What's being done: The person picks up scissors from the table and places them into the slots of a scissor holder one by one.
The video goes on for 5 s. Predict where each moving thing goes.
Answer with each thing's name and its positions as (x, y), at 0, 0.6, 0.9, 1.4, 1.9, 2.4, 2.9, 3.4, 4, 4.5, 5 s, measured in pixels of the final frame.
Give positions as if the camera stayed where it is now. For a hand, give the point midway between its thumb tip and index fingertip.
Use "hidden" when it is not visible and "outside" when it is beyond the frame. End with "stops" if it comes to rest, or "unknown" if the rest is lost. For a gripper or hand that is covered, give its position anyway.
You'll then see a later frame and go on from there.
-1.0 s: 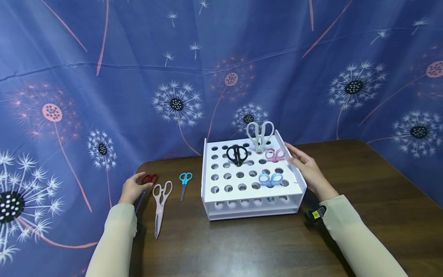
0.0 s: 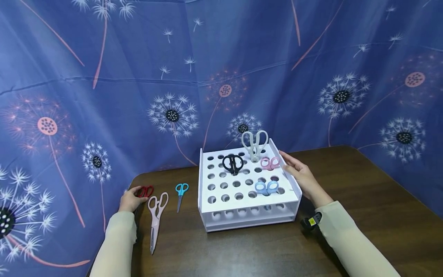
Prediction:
red-handled scissors: (142, 201) (141, 204) (139, 204) (136, 201) (135, 185) (138, 172) (148, 158) (162, 149) (177, 139) (189, 140) (196, 141)
left hand: (145, 195) (143, 196) (141, 196) (134, 192) (132, 175) (133, 161) (140, 147) (154, 134) (168, 125) (179, 127) (188, 130)

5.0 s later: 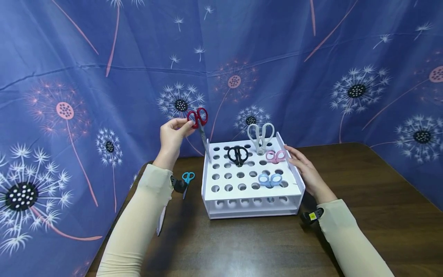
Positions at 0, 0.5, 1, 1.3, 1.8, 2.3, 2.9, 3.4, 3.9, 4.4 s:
red-handled scissors: (202, 132) (207, 133) (208, 138) (209, 140) (209, 143) (212, 147) (212, 148) (214, 151) stops
left hand: (195, 121) (199, 123) (202, 129) (204, 131) (203, 133) (206, 135) (207, 138) (209, 141) stops

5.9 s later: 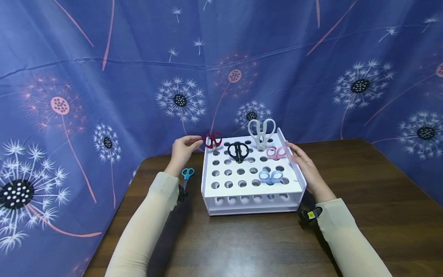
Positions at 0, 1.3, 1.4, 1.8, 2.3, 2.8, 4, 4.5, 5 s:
left hand: (205, 140) (181, 152) (179, 154) (173, 160) (169, 169) (167, 176) (167, 185) (165, 184) (164, 183)

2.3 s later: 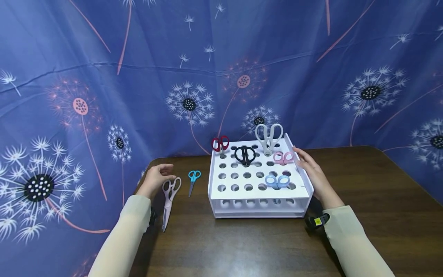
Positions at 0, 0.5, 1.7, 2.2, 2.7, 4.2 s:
large pale pink scissors: (168, 203) (168, 203) (169, 202) (168, 202) (168, 200) (172, 195)
left hand: (177, 172) (174, 178) (174, 187) (172, 187) (171, 185) (171, 174)

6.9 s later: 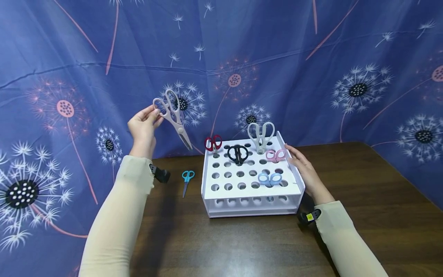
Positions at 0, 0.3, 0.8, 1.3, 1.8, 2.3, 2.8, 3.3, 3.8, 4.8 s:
large pale pink scissors: (179, 127) (185, 119) (199, 114) (212, 112) (221, 115) (226, 118) (230, 124) (231, 129) (232, 132) (236, 139)
left hand: (160, 106) (165, 98) (179, 91) (194, 91) (204, 95) (211, 99) (217, 105) (220, 109) (220, 113) (229, 121)

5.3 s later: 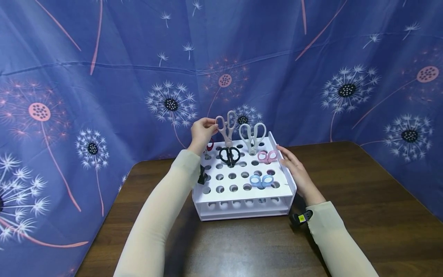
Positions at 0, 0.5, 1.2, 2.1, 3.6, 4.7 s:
left hand: (221, 123) (221, 124) (221, 124) (221, 122) (198, 116) (180, 132)

